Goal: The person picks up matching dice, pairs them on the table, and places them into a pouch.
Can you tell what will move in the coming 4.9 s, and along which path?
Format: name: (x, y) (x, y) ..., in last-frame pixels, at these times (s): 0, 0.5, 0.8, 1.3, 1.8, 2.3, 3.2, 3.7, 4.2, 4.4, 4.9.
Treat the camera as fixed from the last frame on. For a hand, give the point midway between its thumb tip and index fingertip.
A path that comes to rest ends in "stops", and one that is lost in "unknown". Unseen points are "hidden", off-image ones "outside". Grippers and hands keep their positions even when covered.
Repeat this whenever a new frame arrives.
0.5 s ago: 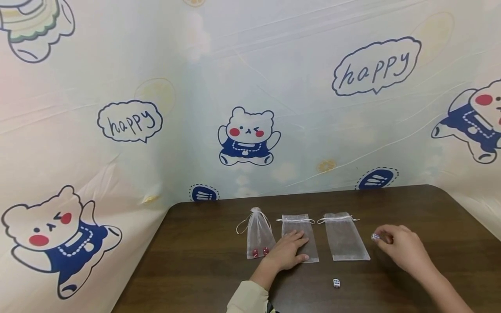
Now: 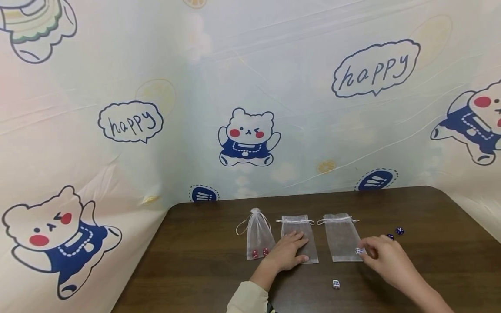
white die: (360, 251) (349, 265) (347, 273) (348, 281) stops
sheer white drawstring pouch: (299, 238) (299, 238) (299, 238) (299, 238) (299, 238) (299, 238) (296, 233) (299, 234) (324, 244) (325, 245) (330, 248)
right hand: (353, 254) (342, 269) (340, 276) (341, 284) (343, 285) (345, 275) (342, 265) (332, 254) (331, 244) (332, 246) (338, 239)

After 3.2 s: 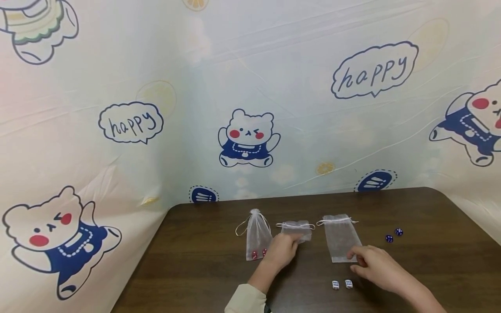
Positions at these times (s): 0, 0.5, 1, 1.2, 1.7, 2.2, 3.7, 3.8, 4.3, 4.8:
white die: (348, 283) (348, 283) (348, 283) (348, 283) (348, 283) (348, 283) (348, 283) (348, 283) (349, 283) (350, 257)
sheer white drawstring pouch: (295, 234) (298, 234) (323, 244) (325, 245) (330, 248) (331, 246) (314, 255) stops
left hand: (293, 241) (296, 238) (324, 259) (327, 263) (321, 255) (300, 221) (300, 236) stops
right hand: (342, 266) (332, 255) (331, 244) (332, 246) (337, 240) (340, 243) (337, 277) (339, 281) (341, 286) (343, 260)

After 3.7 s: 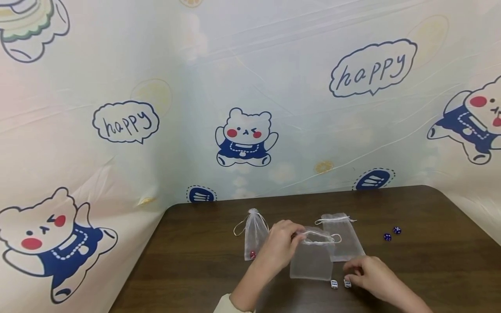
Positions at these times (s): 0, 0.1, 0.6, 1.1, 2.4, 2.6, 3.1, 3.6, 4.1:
white die: (333, 283) (333, 283) (333, 283) (333, 283) (333, 283) (333, 283) (333, 283) (334, 284) (341, 253)
white die: (348, 283) (348, 283) (348, 283) (349, 256) (301, 261) (310, 262) (302, 260) (301, 260) (305, 261)
sheer white drawstring pouch: (312, 256) (312, 255) (312, 254) (312, 255) (307, 248) (304, 247) (300, 245) (302, 246) (306, 246)
right hand: (336, 276) (337, 281) (340, 286) (342, 260) (323, 238) (326, 245) (326, 272) (325, 287) (331, 255)

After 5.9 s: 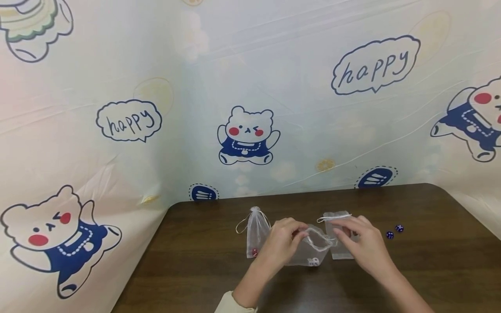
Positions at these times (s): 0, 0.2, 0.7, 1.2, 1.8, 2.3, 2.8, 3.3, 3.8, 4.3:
white die: (315, 262) (314, 265) (316, 265) (329, 265) (342, 259) (335, 262) (333, 256) (336, 255) (330, 252) (325, 255)
white die: (310, 262) (308, 265) (310, 265) (323, 266) (336, 260) (330, 262) (327, 257) (330, 255) (324, 252) (320, 256)
sheer white drawstring pouch: (309, 247) (309, 248) (310, 249) (318, 252) (328, 249) (324, 249) (322, 244) (324, 242) (318, 240) (315, 243)
left hand: (302, 233) (303, 234) (304, 234) (305, 241) (303, 247) (289, 240) (285, 234) (284, 231) (273, 224) (263, 226)
right hand: (326, 228) (329, 231) (328, 247) (338, 236) (351, 227) (362, 224) (369, 221) (374, 227) (371, 228) (364, 233)

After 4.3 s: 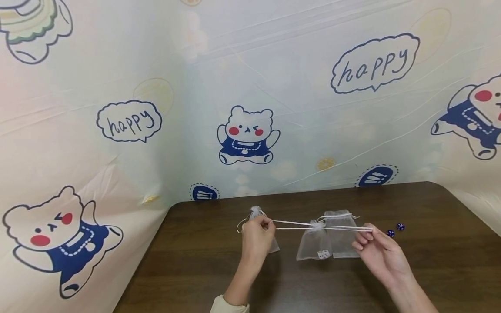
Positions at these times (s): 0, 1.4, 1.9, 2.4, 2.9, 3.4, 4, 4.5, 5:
sheer white drawstring pouch: (315, 242) (307, 234) stops
left hand: (264, 225) (271, 228) (291, 222) (344, 234) (349, 240) (353, 245) unknown
right hand: (364, 232) (322, 227) (339, 223) (358, 220) (362, 222) (364, 221) (390, 219) (397, 223) (397, 229)

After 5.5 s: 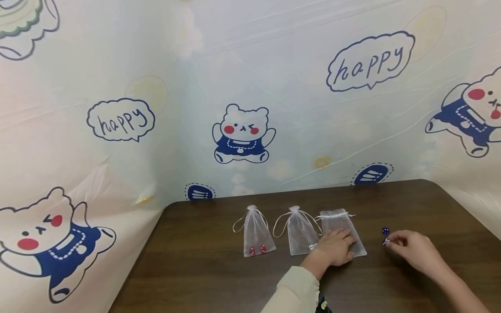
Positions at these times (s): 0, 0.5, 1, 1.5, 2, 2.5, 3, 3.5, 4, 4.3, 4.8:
blue die: (387, 243) (372, 270) (372, 277) stops
blue die: (385, 230) (385, 230) (385, 230) (385, 230) (385, 231) (385, 231) (384, 229) (376, 247) (362, 270) (362, 274) (361, 275)
right hand: (381, 243) (366, 272) (368, 276) (385, 242) (382, 232) (381, 233) (379, 232) (369, 248) (356, 271) (356, 276) (356, 268)

